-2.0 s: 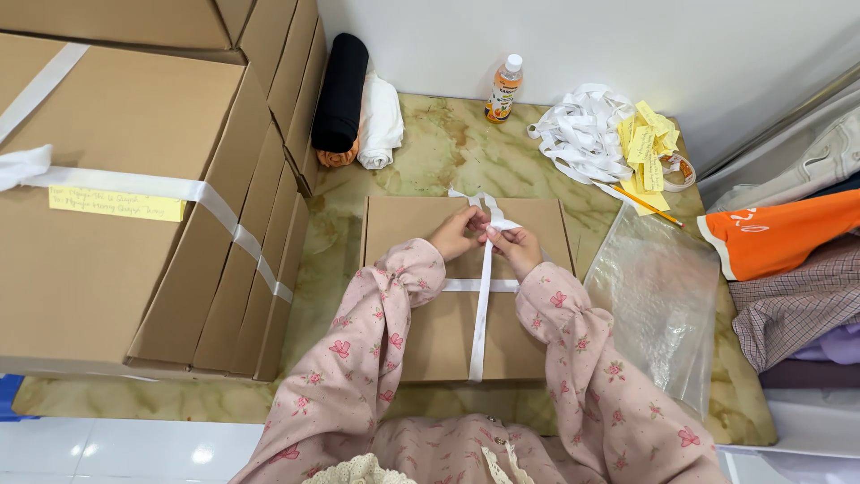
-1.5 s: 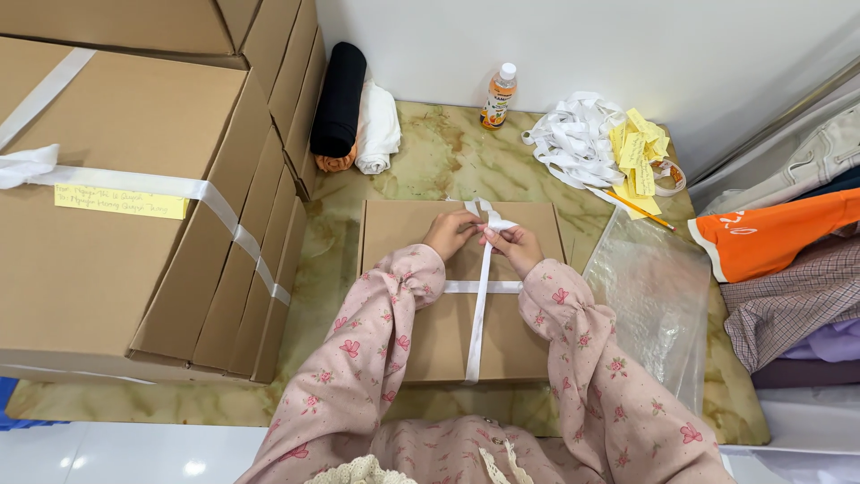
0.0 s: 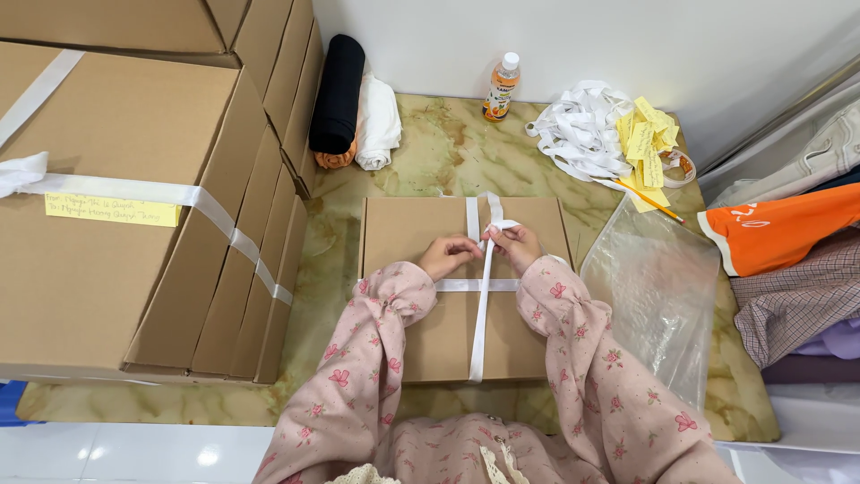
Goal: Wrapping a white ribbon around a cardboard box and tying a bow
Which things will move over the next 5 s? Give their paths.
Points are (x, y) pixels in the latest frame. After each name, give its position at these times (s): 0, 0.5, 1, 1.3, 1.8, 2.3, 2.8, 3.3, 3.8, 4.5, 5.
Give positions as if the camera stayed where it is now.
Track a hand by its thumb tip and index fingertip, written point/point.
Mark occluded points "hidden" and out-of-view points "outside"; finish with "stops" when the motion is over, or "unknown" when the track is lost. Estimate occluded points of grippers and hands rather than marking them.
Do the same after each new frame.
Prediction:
white ribbon: (485, 258) (477, 263) (467, 270) (464, 270) (465, 267) (466, 268) (468, 268) (466, 269) (470, 269) (474, 259) (475, 262)
clear plastic bag: (654, 293) (654, 293) (654, 293) (665, 299) (689, 319) (686, 317) (689, 318) (698, 320) stops
left hand: (475, 256)/(482, 253) (483, 263)/(477, 259) (472, 257)/(468, 259) (468, 257)/(464, 261) (468, 249)/(464, 258) (470, 250)/(467, 257) (474, 252)/(470, 260) (471, 255)/(467, 261) (474, 256)/(472, 257) (477, 258)/(475, 251) (476, 260)/(476, 252)
right hand: (486, 225)/(490, 225) (490, 222)/(492, 227) (587, 353)/(605, 308) (607, 337)/(612, 325) (690, 376)/(676, 361) (618, 335)/(641, 313) (609, 345)/(618, 320) (633, 313)/(635, 295) (475, 249)/(471, 241) (535, 196)/(545, 188) (499, 258)/(498, 237)

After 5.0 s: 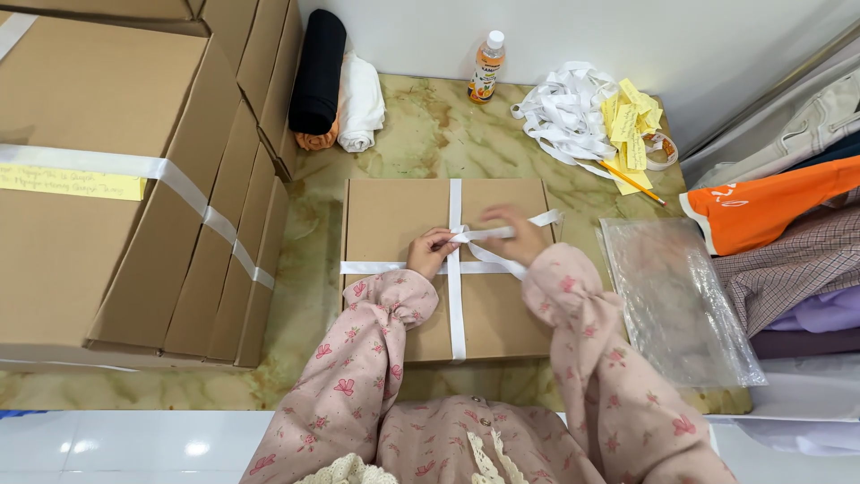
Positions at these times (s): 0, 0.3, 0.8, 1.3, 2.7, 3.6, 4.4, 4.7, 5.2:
white ribbon: (458, 245) (454, 246) (457, 249) (456, 251) (457, 251) (446, 236) (434, 229) (439, 236) (442, 239)
left hand: (459, 242)/(459, 234) (456, 244)/(457, 238) (453, 242)/(457, 236) (450, 241)/(457, 233) (452, 235)/(459, 230) (442, 234)/(445, 223) (434, 229)/(428, 218) (442, 220)/(433, 218) (441, 225)/(437, 224)
right hand: (482, 239)/(480, 218) (472, 251)/(468, 226) (473, 252)/(473, 236) (465, 243)/(468, 236) (467, 235)/(467, 233) (494, 141)/(487, 146) (458, 175)/(456, 181) (452, 239)/(434, 206) (427, 219)/(426, 196)

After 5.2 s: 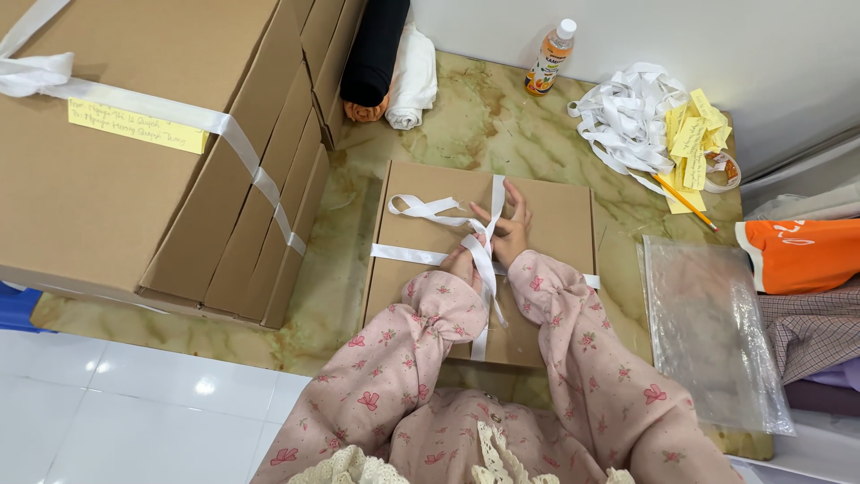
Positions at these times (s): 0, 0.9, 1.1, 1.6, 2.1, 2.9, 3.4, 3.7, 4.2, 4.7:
white ribbon: (481, 249) (488, 258) (497, 259) (498, 257) (490, 260) (488, 269) stops
left hand: (481, 233)/(477, 231) (489, 237)/(476, 236) (495, 235)/(484, 234) (492, 237)/(478, 237) (487, 241)/(477, 244) (462, 252)/(454, 246) (417, 234)/(416, 242) (392, 236)/(392, 246) (397, 242)/(392, 249) (445, 246)/(449, 236)
right hand: (469, 227)/(472, 203) (531, 274)/(536, 279) (571, 280)/(582, 292) (555, 260)/(559, 251) (503, 258)/(508, 266) (527, 274)/(534, 263) (519, 275)/(491, 269) stops

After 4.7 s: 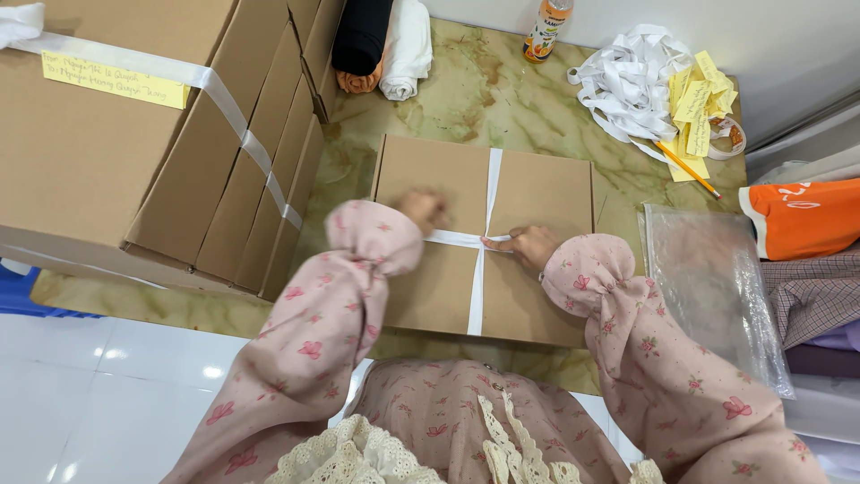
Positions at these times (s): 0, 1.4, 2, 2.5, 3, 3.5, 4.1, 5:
left hand: (439, 221)/(444, 211) (464, 258)/(457, 242) (464, 259)/(454, 241) (475, 241)/(470, 255) (476, 224)/(479, 219) (487, 225)/(487, 223) (484, 198)/(484, 199) (490, 221)/(493, 203)
right hand: (513, 247)/(482, 244) (513, 251)/(484, 245) (513, 251)/(486, 249) (515, 250)/(485, 247) (513, 252)/(502, 259) (513, 252)/(509, 257) (513, 252)/(485, 249) (512, 255)/(506, 259)

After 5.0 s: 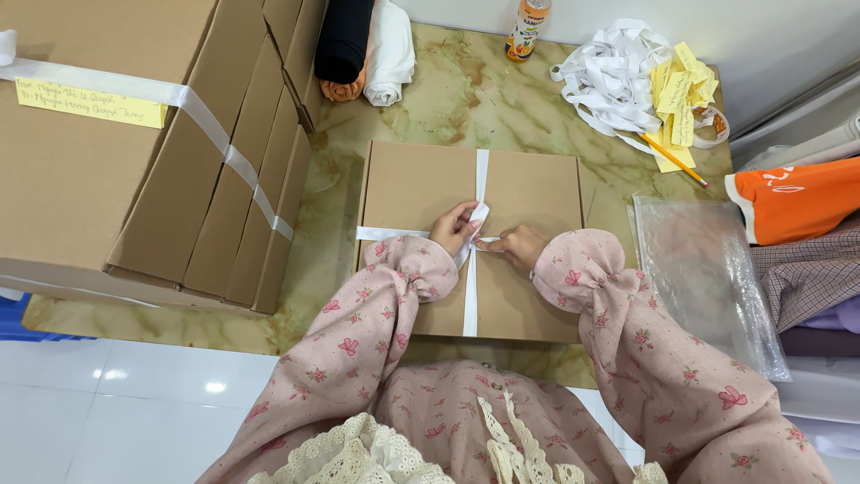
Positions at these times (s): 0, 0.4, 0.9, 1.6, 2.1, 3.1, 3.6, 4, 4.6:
left hand: (479, 221)/(481, 203) (479, 221)/(479, 199) (482, 217)/(485, 216) (486, 223)/(485, 228) (480, 230)/(479, 238) stops
right hand: (502, 254)/(497, 258) (504, 255)/(501, 259) (504, 251)/(484, 248) (519, 235)/(506, 218) (515, 247)/(512, 237) (483, 162)/(487, 154) (487, 173)/(490, 158) (504, 219)/(511, 250) (513, 233)/(520, 252)

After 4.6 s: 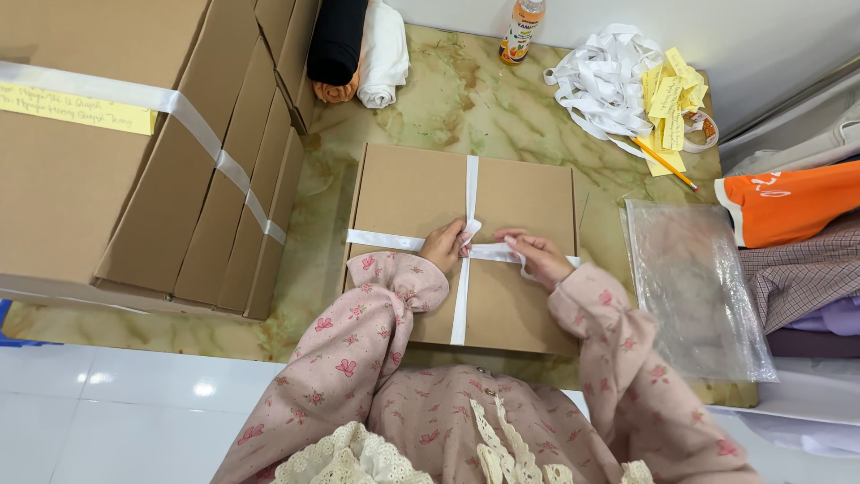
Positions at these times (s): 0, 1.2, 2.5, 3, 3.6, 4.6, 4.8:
left hand: (468, 233)/(468, 238) (467, 233)/(467, 237) (467, 237)/(460, 220) (457, 245)/(465, 224) (463, 245)/(465, 228) (424, 220)/(417, 222) (427, 214)/(419, 209)
right hand: (506, 237)/(512, 256) (483, 231)/(473, 221) (462, 243)/(461, 229) (470, 234)/(466, 236) (477, 246)/(470, 243) (512, 253)/(506, 255) (510, 255)/(501, 251)

